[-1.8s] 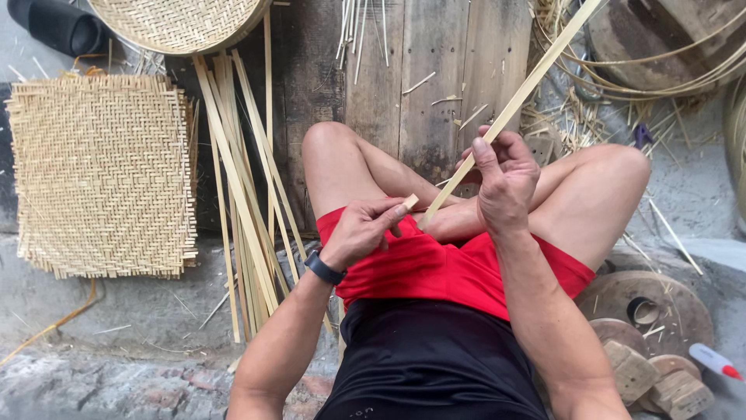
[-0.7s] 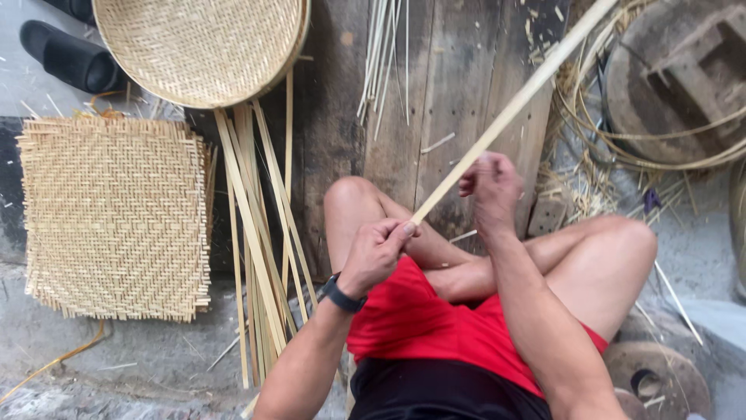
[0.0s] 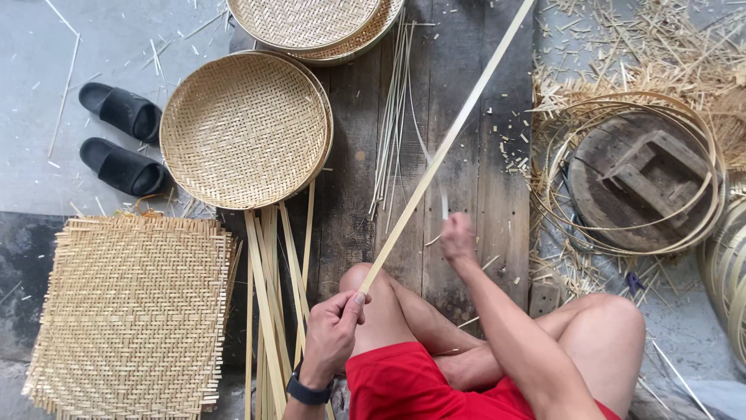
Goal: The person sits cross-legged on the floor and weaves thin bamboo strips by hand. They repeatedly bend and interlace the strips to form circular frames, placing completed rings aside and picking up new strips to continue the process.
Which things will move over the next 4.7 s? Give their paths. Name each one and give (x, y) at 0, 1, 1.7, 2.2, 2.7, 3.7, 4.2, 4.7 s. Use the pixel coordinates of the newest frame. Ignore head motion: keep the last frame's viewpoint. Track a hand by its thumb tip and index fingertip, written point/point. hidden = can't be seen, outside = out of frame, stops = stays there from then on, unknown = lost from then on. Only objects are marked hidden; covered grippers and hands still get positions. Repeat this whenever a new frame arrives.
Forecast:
long flat bamboo strip: (452, 134) (542, 214) (557, 222) (635, 279) (634, 319) (691, 357) (665, 337) (682, 372)
long flat bamboo strip: hidden (385, 408) outside outside (273, 375) outside (308, 393) outside
thin bamboo binding strip: (442, 192) (459, 330) (461, 331) (469, 328) (505, 301) (520, 377) (458, 305) (552, 303)
left hand: (359, 296)/(369, 302) (437, 317)/(448, 325) (452, 326)/(457, 337) (473, 353)/(472, 363) (478, 342)/(475, 329) (517, 391)/(509, 399) (493, 344)/(496, 338) (515, 400)/(516, 404)
right hand: (446, 208)/(445, 213) (470, 332)/(466, 326) (470, 328)/(466, 326) (463, 304)/(464, 303) (505, 346)/(510, 334) (527, 299)/(515, 310) (504, 352)/(503, 345) (506, 309)/(502, 320)

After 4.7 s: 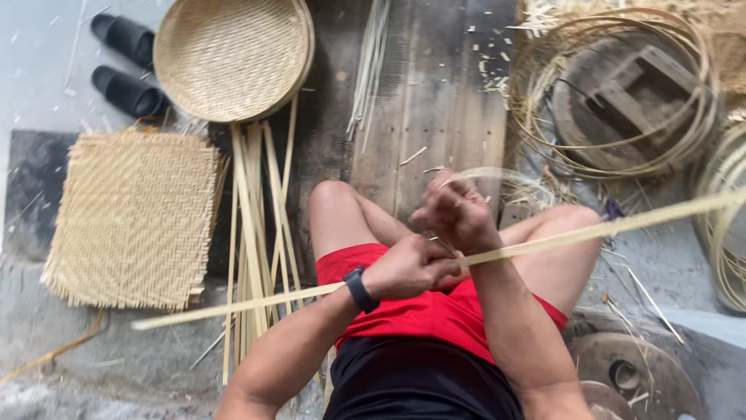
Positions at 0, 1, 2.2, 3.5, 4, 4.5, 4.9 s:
long flat bamboo strip: (606, 229) (629, 227) (595, 126) (562, 105) (595, 1) (553, 57) (498, 62)
long flat bamboo strip: (286, 297) (299, 293) (275, 286) (267, 308) (250, 162) (159, 265) (261, 295)
thin bamboo binding strip: (490, 173) (473, 160) (367, 180) (422, 220) (442, 205) (468, 186) (395, 172)
left hand: (453, 267)/(456, 274) (449, 263)/(448, 272) (418, 223)/(426, 217) (415, 209)/(419, 191) (464, 108)/(453, 41) (365, 148)/(370, 137) (379, 177)/(384, 179)
right hand: (447, 180)/(444, 193) (438, 176)/(430, 191) (423, 231)/(419, 222) (430, 213)/(425, 213) (453, 42)/(425, 46) (365, 139)/(372, 137) (411, 182)/(410, 186)

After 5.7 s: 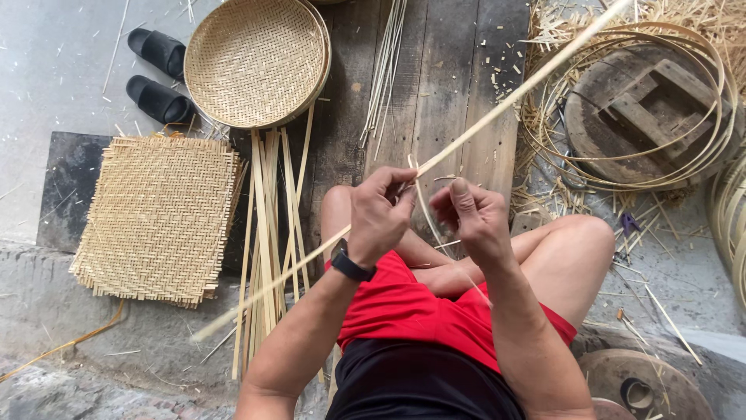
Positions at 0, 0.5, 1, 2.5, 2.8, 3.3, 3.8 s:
long flat bamboo strip: (525, 86) (589, 125) (643, 189) hidden (538, 246) (523, 254) (524, 255)
long flat bamboo strip: (297, 267) (265, 230) (304, 283) (249, 192) (326, 226) (334, 238) (337, 241)
thin bamboo binding strip: (437, 233) (438, 257) (454, 195) hidden (566, 217) (530, 230) (508, 249)
left hand: (420, 189)/(415, 180) (414, 182)/(414, 176) (461, 232)/(451, 228) (95, 146)/(125, 139) (363, 112)/(377, 116) (457, 175)/(438, 197) (454, 196)/(446, 206)
right hand: (453, 187)/(436, 203) (440, 269)/(456, 285) (462, 147)/(461, 159) unknown

